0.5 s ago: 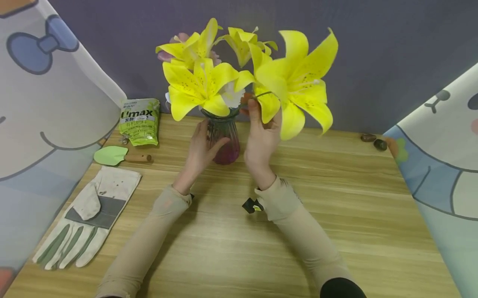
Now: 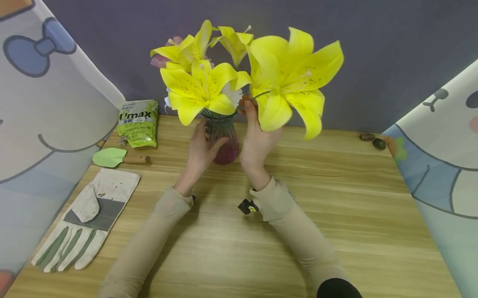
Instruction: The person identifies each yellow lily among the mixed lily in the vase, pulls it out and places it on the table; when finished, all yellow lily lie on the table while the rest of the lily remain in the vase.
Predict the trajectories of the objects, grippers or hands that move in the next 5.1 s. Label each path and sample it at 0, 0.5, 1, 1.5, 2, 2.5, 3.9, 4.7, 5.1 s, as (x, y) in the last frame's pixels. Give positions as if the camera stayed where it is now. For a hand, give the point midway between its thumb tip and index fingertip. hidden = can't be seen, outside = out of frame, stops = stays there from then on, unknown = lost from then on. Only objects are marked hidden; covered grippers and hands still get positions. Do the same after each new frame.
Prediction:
yellow artificial lily: (291, 83) (322, 70) (388, 72) (416, 45) (327, 67) (273, 113) (266, 126) stops
right hand: (250, 93) (259, 86) (298, 80) (385, 49) (305, 111) (276, 150) (270, 156) (226, 113) (217, 106)

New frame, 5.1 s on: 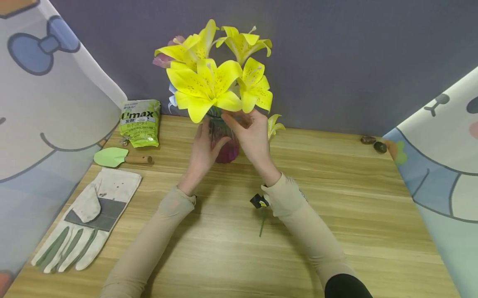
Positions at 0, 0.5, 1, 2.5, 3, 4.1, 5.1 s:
yellow artificial lily: (205, 89) (205, 90) (204, 91) (208, 85) (187, 90) (241, 50) (263, 55)
right hand: (222, 107) (216, 109) (216, 103) (218, 103) (210, 102) (230, 84) (238, 83)

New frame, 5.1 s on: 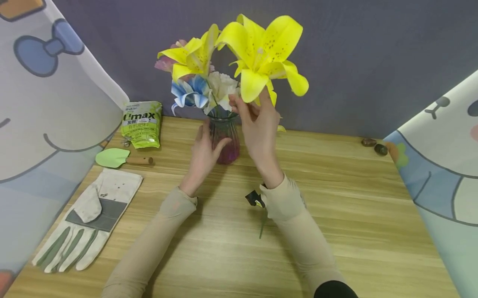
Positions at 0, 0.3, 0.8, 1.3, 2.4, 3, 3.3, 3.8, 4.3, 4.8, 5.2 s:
yellow artificial lily: (263, 58) (274, 64) (277, 64) (308, 51) (378, 60) (461, 30) (378, 42) (316, 111) (307, 131) stops
right hand: (238, 85) (239, 91) (241, 91) (257, 85) (296, 77) (357, 67) (329, 98) (310, 147) (305, 161) (305, 163) (311, 150)

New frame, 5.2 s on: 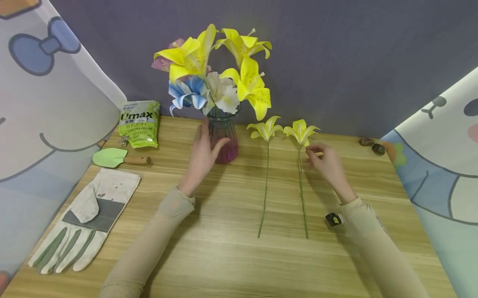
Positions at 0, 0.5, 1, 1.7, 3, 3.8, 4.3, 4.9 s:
yellow artificial lily: (250, 86) (250, 86) (250, 86) (248, 82) (273, 62) (271, 58) (271, 56) (263, 73)
right hand: (308, 149) (271, 121) (248, 100) (240, 96) (248, 83) (242, 84) (241, 79) (236, 96)

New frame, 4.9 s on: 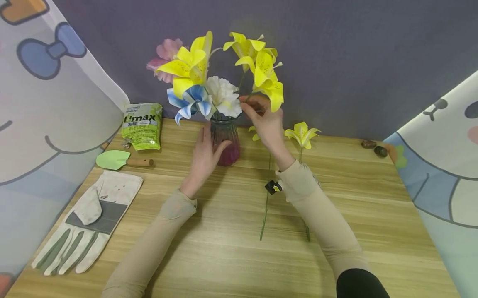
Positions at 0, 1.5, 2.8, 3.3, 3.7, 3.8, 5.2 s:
yellow artificial lily: (190, 65) (186, 65) (245, 73) (227, 101) (215, 98) (215, 96) (435, 44)
yellow artificial lily: (266, 78) (251, 86) stops
right hand: (238, 99) (200, 86) (231, 93) (235, 114) (223, 114) (223, 114) (361, 65)

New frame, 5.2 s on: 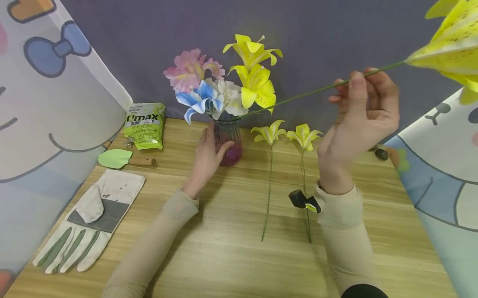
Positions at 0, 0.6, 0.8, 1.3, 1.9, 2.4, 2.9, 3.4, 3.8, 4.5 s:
yellow artificial lily: (444, 51) (371, 83) (360, 116) (336, 139) stops
yellow artificial lily: (255, 86) (255, 86) (255, 86) (255, 86) (255, 86) (255, 86) (255, 86) (252, 85) (250, 85) (270, 81)
right hand: (367, 69) (364, 117) (356, 144) (342, 163) (344, 158) (286, 131) (250, 98) (242, 98) (241, 99) (250, 89)

